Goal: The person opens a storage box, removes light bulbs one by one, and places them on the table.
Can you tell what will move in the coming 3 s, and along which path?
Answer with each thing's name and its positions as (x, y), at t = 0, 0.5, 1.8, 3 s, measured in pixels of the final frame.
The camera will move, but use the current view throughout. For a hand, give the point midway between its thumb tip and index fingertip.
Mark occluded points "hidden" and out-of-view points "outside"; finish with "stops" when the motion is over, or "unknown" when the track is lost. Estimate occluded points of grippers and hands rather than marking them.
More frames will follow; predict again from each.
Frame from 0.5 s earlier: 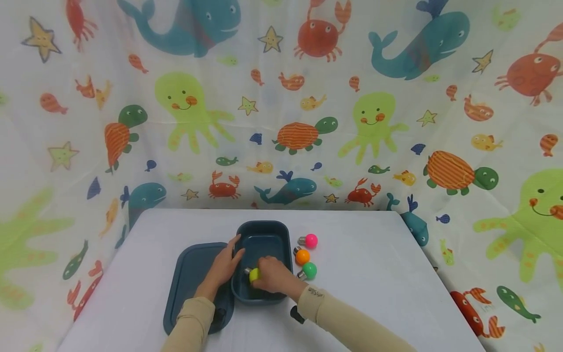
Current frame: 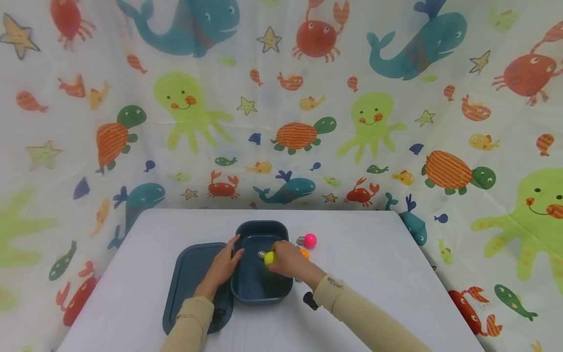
yellow light bulb: (268, 258) (287, 255) (308, 287) (312, 291)
right hand: (265, 262) (284, 262) (305, 293) (308, 293)

